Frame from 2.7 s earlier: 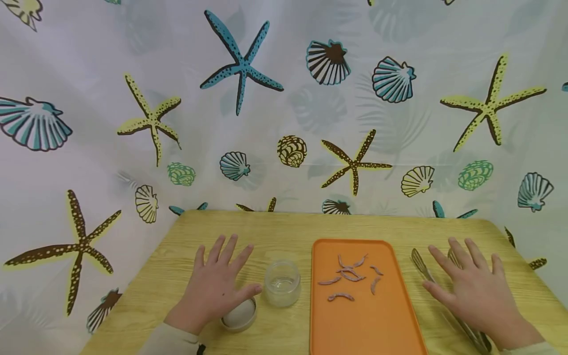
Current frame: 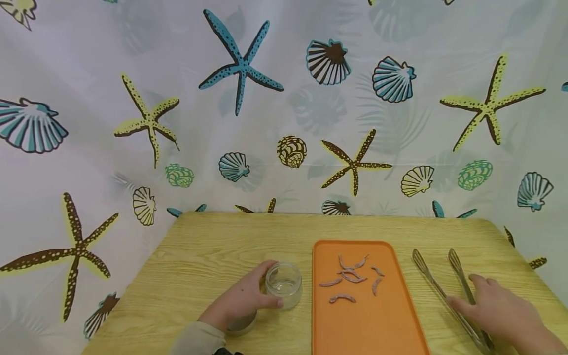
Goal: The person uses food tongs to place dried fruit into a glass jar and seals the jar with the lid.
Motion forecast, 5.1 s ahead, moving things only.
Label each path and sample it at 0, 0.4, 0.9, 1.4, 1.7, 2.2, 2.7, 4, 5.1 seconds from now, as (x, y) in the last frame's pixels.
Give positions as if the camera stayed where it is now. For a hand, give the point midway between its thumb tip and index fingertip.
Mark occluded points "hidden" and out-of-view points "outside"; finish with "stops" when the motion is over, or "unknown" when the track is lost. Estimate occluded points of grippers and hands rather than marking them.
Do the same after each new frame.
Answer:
metal food tongs: (455, 299) (455, 299) (455, 298) (452, 282) (448, 270) (429, 265) (397, 274) (379, 282) (378, 285)
right hand: (426, 280) (428, 289) (428, 296) (432, 284) (425, 271) (405, 265) (376, 271) (361, 277) (363, 279)

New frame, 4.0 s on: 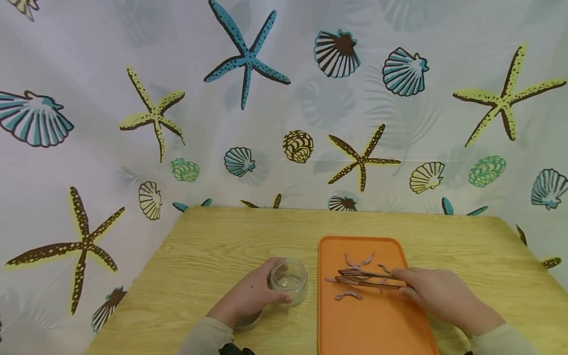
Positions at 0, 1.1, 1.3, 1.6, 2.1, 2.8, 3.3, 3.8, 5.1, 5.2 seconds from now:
metal food tongs: (387, 281) (386, 284) (387, 284) (388, 283) (388, 278) (378, 274) (362, 272) (351, 272) (344, 271) (345, 271)
purple dried fruit strip: (335, 280) (338, 278) (338, 278) (338, 276) (338, 268) (327, 264) (311, 264) (299, 266) hidden hidden
right hand: (368, 275) (370, 277) (370, 277) (371, 277) (373, 274) (366, 270) (351, 269) (339, 267) stops

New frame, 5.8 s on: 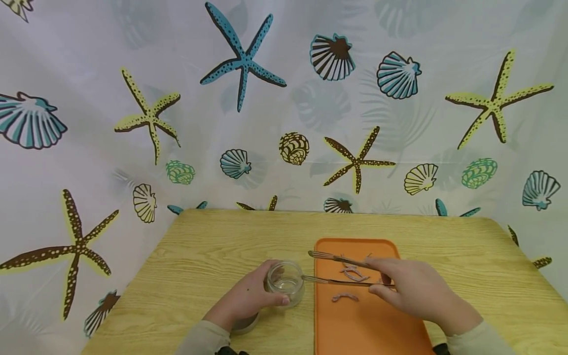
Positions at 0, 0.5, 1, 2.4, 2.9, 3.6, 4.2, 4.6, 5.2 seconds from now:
metal food tongs: (354, 273) (367, 278) (385, 285) (391, 296) (390, 294) (387, 289) (377, 281) (365, 276) (349, 273)
purple dried fruit strip: (345, 295) (345, 295) (345, 295) (345, 295) (343, 293) (341, 285) (331, 276) (318, 271) (301, 268)
right hand: (342, 267) (355, 272) (370, 278) (374, 286) (375, 285) (373, 280) (365, 274) (353, 270) (337, 266)

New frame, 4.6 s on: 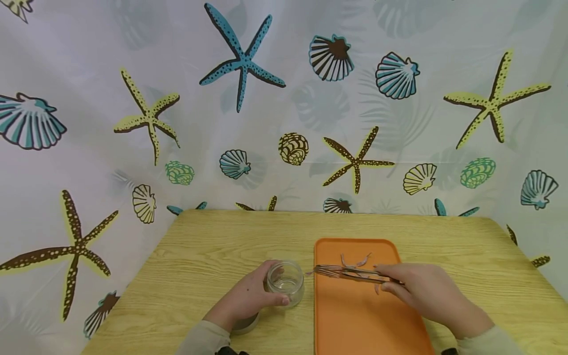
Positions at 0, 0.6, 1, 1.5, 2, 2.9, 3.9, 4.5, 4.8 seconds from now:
metal food tongs: (365, 276) (348, 272) (338, 270) (335, 269) (349, 265) (383, 274) (395, 281) (393, 282) (391, 283)
purple dried fruit strip: (318, 271) (300, 268) (290, 268) (288, 281) (288, 281) (288, 281) hidden hidden hidden
right hand: (352, 270) (336, 266) (327, 264) (325, 263) (334, 260) (367, 270) (380, 277) stops

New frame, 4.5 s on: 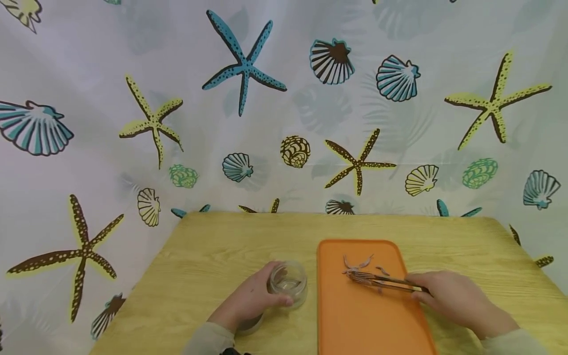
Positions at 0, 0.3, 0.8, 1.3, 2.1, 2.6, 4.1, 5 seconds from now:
metal food tongs: (396, 283) (393, 284) (383, 277) (367, 276) (345, 275) (336, 273) (354, 274) (385, 277)
purple dried fruit strip: (354, 277) (352, 276) (340, 269) (322, 270) (298, 271) (289, 271) hidden hidden
right hand: (379, 281) (378, 278) (368, 273) (354, 272) (332, 269) (324, 265) (339, 268) (368, 271)

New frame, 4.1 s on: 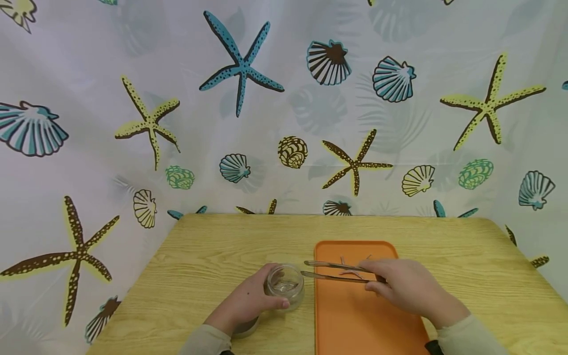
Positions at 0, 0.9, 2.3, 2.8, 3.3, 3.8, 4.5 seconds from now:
metal food tongs: (351, 274) (382, 277) (390, 280) (384, 278) (377, 278) (364, 276) (346, 278)
purple dried fruit strip: (352, 272) (352, 272) (349, 274) (342, 272) (334, 272) (317, 271) (298, 274)
right hand: (336, 269) (366, 272) (374, 276) (368, 275) (363, 273) (350, 273) (335, 272)

